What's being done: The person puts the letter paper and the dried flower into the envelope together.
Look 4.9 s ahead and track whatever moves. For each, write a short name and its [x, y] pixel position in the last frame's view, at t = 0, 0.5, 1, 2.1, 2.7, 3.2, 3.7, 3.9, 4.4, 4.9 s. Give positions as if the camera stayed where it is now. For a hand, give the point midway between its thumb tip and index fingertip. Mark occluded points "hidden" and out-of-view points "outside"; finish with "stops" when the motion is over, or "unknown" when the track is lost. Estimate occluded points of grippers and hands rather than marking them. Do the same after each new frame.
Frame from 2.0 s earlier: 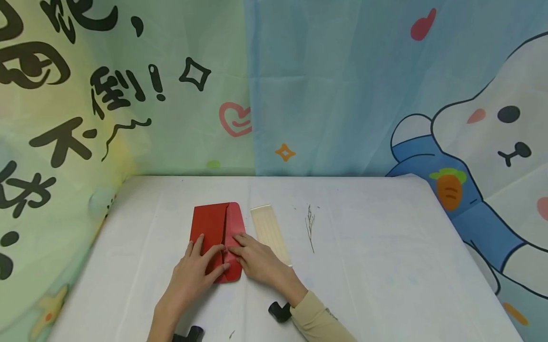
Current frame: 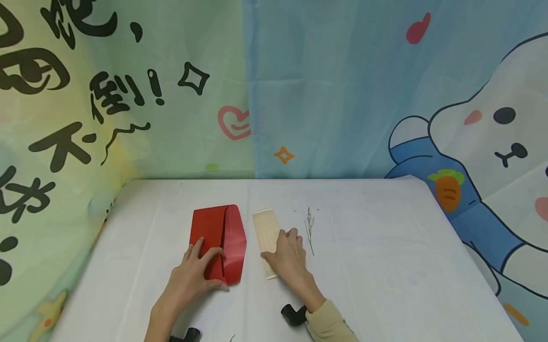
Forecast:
folded cream letter paper: [268, 242] [267, 244] [264, 245] [230, 244] [223, 244] [219, 246] hidden hidden hidden hidden
right hand: [282, 243] [286, 236] [285, 236] [253, 236] [243, 238] [236, 239] [236, 240] [236, 241] [240, 241] [266, 229]

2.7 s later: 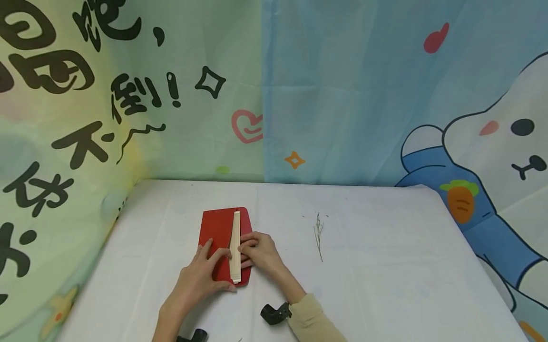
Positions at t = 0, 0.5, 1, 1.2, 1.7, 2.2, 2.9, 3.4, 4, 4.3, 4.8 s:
dried flower sprig: [319, 236] [319, 236] [319, 236] [319, 236] [319, 236] [319, 236] [319, 236] [319, 234] [316, 234] [308, 233] [287, 232]
right hand: [252, 241] [245, 242] [245, 243] [244, 243] [249, 244] [275, 233] [324, 224] [330, 233] [327, 233] [317, 233] [296, 230]

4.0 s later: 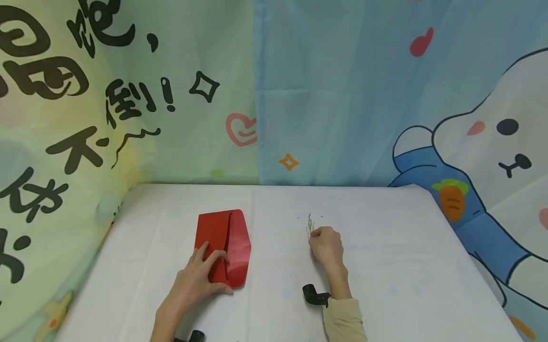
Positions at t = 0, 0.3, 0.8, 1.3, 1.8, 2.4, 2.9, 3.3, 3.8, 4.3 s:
dried flower sprig: [310, 235] [302, 234] [281, 233] [262, 237] [245, 238] [231, 241] [226, 244] hidden hidden hidden
right hand: [322, 234] [312, 233] [291, 231] [273, 235] [257, 238] [244, 241] [238, 244] [237, 248] [238, 250] [245, 246]

